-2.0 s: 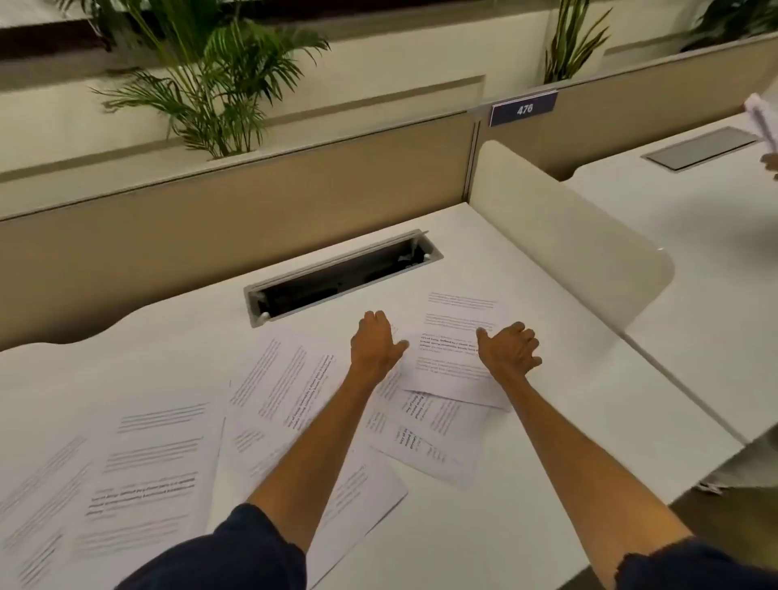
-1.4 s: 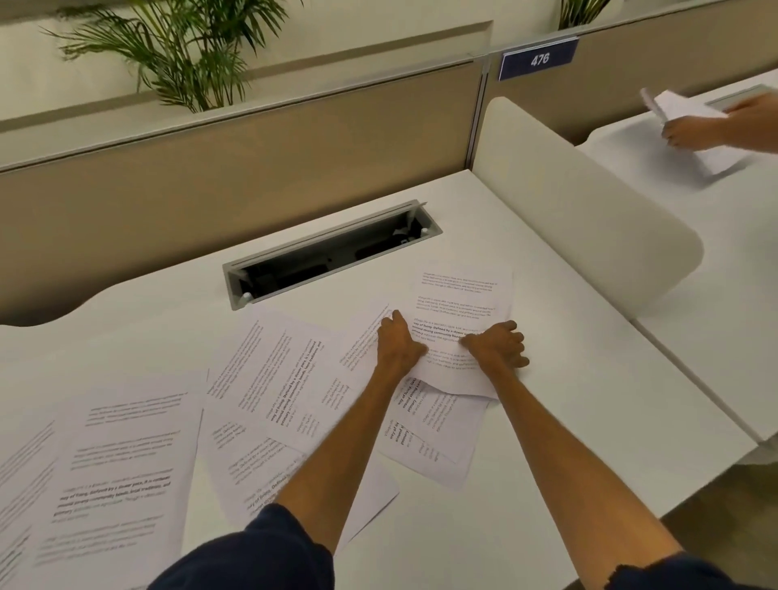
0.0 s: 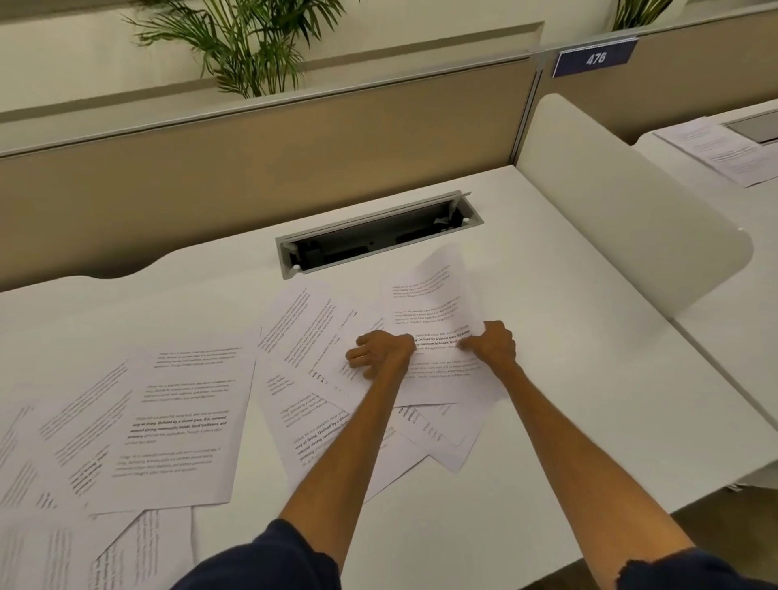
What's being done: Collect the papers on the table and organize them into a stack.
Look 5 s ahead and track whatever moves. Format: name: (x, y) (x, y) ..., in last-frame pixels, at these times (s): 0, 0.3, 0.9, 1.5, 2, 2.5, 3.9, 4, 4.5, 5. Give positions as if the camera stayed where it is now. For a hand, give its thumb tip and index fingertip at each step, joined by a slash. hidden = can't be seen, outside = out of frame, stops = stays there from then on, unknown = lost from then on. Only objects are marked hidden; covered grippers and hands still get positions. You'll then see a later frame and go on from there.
stack of printed papers: (435, 331) (436, 322) (429, 258) (416, 297) (392, 308) (270, 405) (283, 399) (284, 400) (305, 458) (291, 398)
bunch of printed sheets: (440, 426) (440, 426) (440, 426) (440, 426) (440, 426) (418, 384) (373, 347) (365, 330) (281, 337) hidden
left hand: (415, 347)/(365, 349) (411, 342)/(376, 341) (375, 272)/(361, 247) (383, 300)/(367, 280) (357, 302)/(346, 290) (239, 388)/(230, 382) (248, 391)/(236, 385) (249, 390)/(239, 384) (205, 375)/(238, 379) (248, 382)/(239, 372)
right hand: (458, 345)/(475, 332) (455, 343)/(462, 329) (442, 286)/(454, 257) (440, 318)/(453, 295) (417, 313)/(423, 298) (399, 362)/(431, 311) (348, 307)/(364, 297) (343, 285)/(363, 280) (298, 291)/(320, 295) (303, 361)/(319, 352)

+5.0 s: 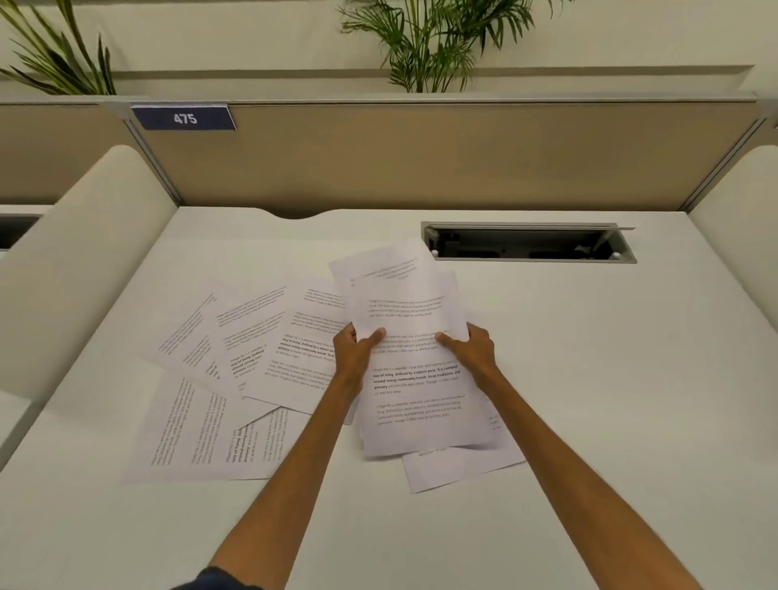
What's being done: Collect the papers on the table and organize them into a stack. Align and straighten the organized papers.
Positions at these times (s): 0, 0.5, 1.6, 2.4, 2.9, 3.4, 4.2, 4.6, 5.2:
stack of printed papers: (416, 362) (406, 278) (341, 317) (267, 355) (272, 355) (272, 339) (275, 372) (307, 376) (313, 368)
printed paper sheet: (462, 462) (462, 462) (445, 406) (402, 388) (388, 390) (380, 370) (397, 348) (372, 397) (358, 440)
printed paper sheet: (304, 347) (304, 347) (304, 347) (304, 347) (314, 316) (290, 294) (241, 323) (248, 367) (249, 364)
left hand: (387, 336)/(378, 325) (364, 274)/(361, 262) (317, 319)/(309, 308) (242, 354)/(233, 342) (249, 349)/(243, 337) (248, 334)/(243, 320) (279, 329)/(284, 323) (280, 338)/(279, 332) (288, 354)/(287, 338)
right hand: (436, 334)/(447, 332) (443, 294)/(450, 268) (433, 378)/(489, 348) (387, 337)/(437, 331) (360, 337)/(407, 319) (371, 305)/(387, 295) (363, 294)/(372, 287) (335, 315)/(369, 318) (356, 325)/(359, 323)

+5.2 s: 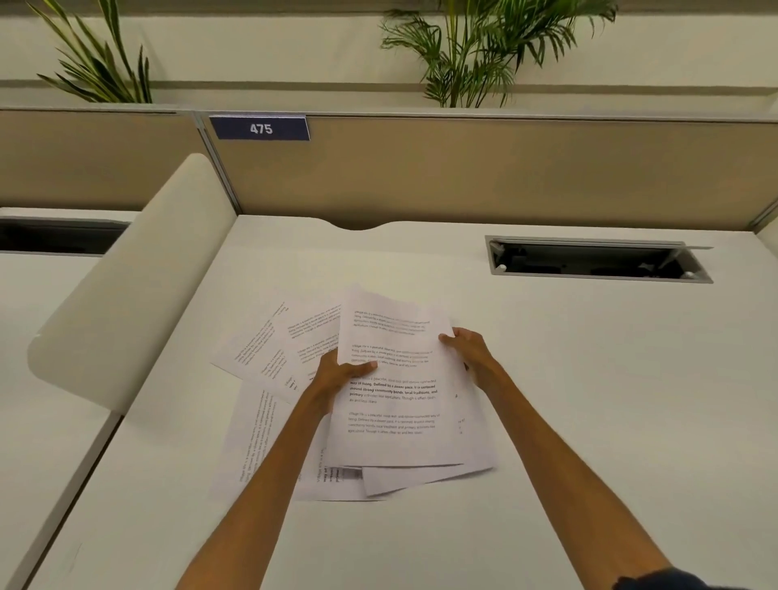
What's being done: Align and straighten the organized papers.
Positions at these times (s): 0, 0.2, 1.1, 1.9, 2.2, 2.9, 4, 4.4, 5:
stack of printed papers: (399, 383) (397, 355) (395, 315) (370, 324) (328, 325) (267, 371) (277, 370) (332, 356) (320, 364)
printed paper sheet: (468, 462) (464, 437) hidden hidden hidden hidden hidden hidden hidden
printed paper sheet: (395, 383) (394, 352) hidden hidden hidden hidden hidden hidden hidden
bunch of printed sheets: (282, 377) (282, 377) (282, 377) (282, 377) (282, 377) (363, 387) (368, 363) (427, 359) (420, 355)
left hand: (379, 369)/(372, 352) (379, 346)/(377, 330) (372, 300)/(364, 282) (349, 325)/(338, 309) (306, 331)/(293, 321) (246, 372)/(233, 364) (255, 371)/(242, 363) (316, 352)/(304, 342) (302, 359)/(289, 349)
right hand: (442, 340)/(440, 338) (435, 328)/(440, 313) (418, 321)/(425, 300) (391, 331)/(398, 310) (397, 293)/(382, 313) (361, 385)/(386, 346) (379, 364)/(385, 359) (445, 373)/(486, 357) (430, 355)/(471, 332)

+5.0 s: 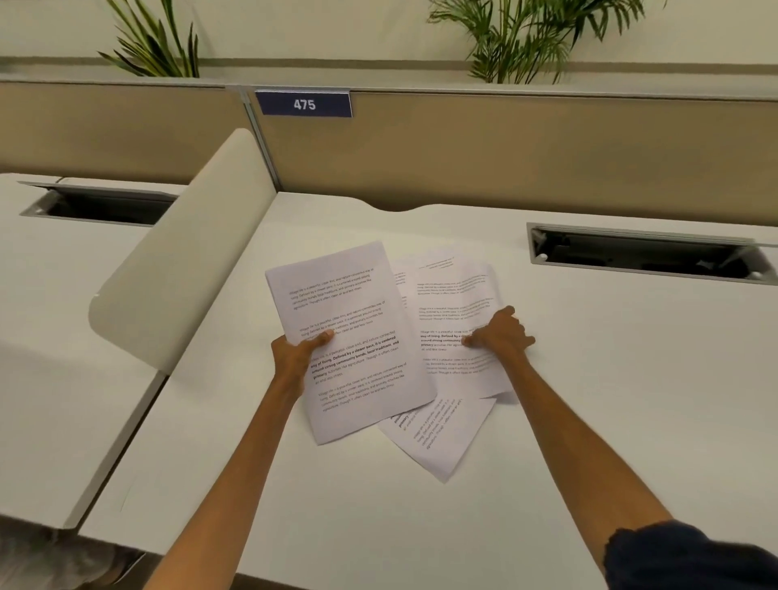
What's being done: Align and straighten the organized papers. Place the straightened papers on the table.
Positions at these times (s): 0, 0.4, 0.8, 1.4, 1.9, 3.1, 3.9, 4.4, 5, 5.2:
stack of printed papers: (353, 342) (353, 341) (352, 344) (351, 347) (365, 380) (414, 303) (399, 309) (409, 304) (404, 265) (422, 283)
bunch of printed sheets: (452, 341) (450, 341) (437, 358) (474, 262) (425, 289) (414, 293) hidden hidden hidden hidden
left hand: (335, 336)/(323, 325) (335, 334)/(323, 323) (334, 337)/(320, 327) (332, 336)/(319, 325) (311, 307)/(356, 310) (380, 305)/(378, 282) (375, 300)/(364, 276) (387, 304)/(376, 282) (386, 289)/(375, 269) (336, 293)/(328, 273)
right hand: (462, 341)/(506, 321) (455, 350)/(473, 333) (438, 372)/(458, 351) (484, 291)/(495, 279) (441, 325)/(445, 310) (441, 309)/(438, 283) (420, 318)/(427, 288) (429, 321)/(436, 295) (448, 313)/(449, 288) (476, 309)/(485, 282)

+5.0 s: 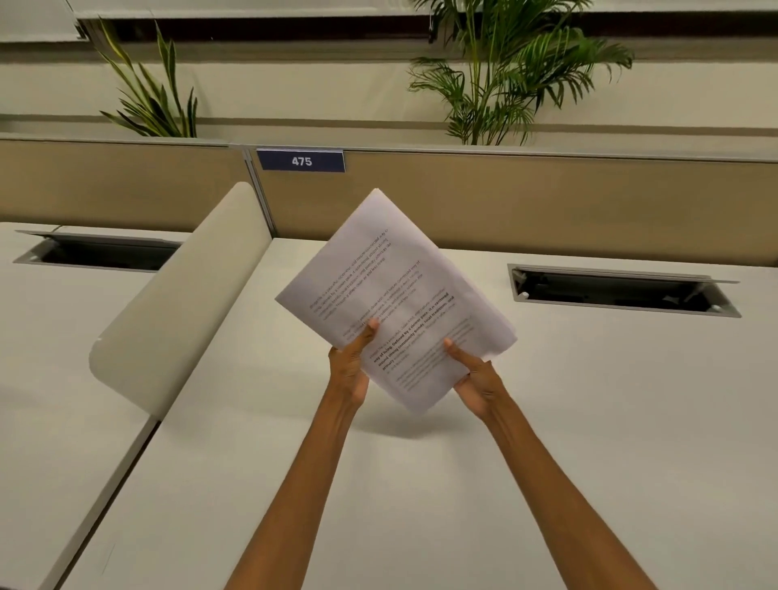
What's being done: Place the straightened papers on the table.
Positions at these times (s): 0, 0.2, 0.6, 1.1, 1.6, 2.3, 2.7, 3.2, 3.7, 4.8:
stack of printed papers: (399, 304) (415, 320) (419, 345) (424, 372) (423, 377) (420, 353) (421, 352) (435, 336) (441, 343) (398, 304)
left hand: (383, 326)/(371, 308) (335, 332)/(328, 313) (357, 336)/(347, 320) (372, 349)/(358, 342) (368, 331)/(366, 332) (373, 342)/(364, 337) (377, 358)/(364, 346) (400, 362)/(391, 351) (385, 354)/(382, 341) (378, 337)/(367, 323)
right hand: (441, 348)/(441, 325) (466, 344)/(474, 318) (473, 342)/(480, 323) (482, 350)/(489, 343) (493, 331)/(495, 327) (481, 349)/(486, 340) (475, 354)/(481, 340) (462, 345)/(460, 334) (468, 330)/(475, 326) (473, 364)/(473, 350)

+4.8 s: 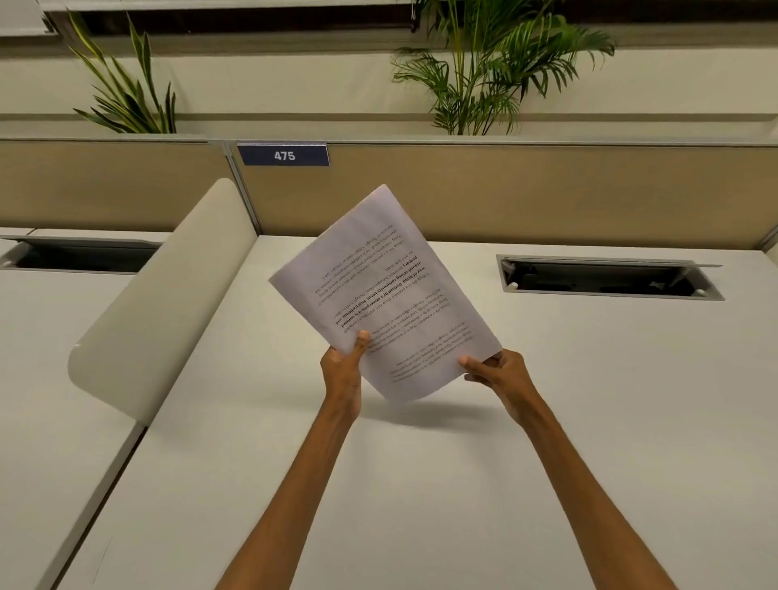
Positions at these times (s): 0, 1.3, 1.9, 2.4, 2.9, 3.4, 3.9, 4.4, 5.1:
stack of printed papers: (387, 298) (416, 347) (425, 354) (428, 317) (422, 321) (419, 335) (363, 340) (316, 300) (303, 291)
left hand: (368, 333)/(356, 318) (369, 358)/(357, 340) (372, 360)/(364, 350) (390, 363)/(381, 347) (382, 338)/(379, 325) (376, 357)/(370, 338) (329, 349)/(326, 346) (281, 310)/(278, 310) (273, 294)/(261, 288)
right hand: (464, 356)/(464, 342) (479, 360)/(480, 353) (482, 354)/(488, 342) (456, 345)/(463, 326) (460, 326)/(463, 319) (451, 348)/(451, 338) (412, 334)/(408, 337) (355, 297)/(355, 297) (334, 285)/(343, 288)

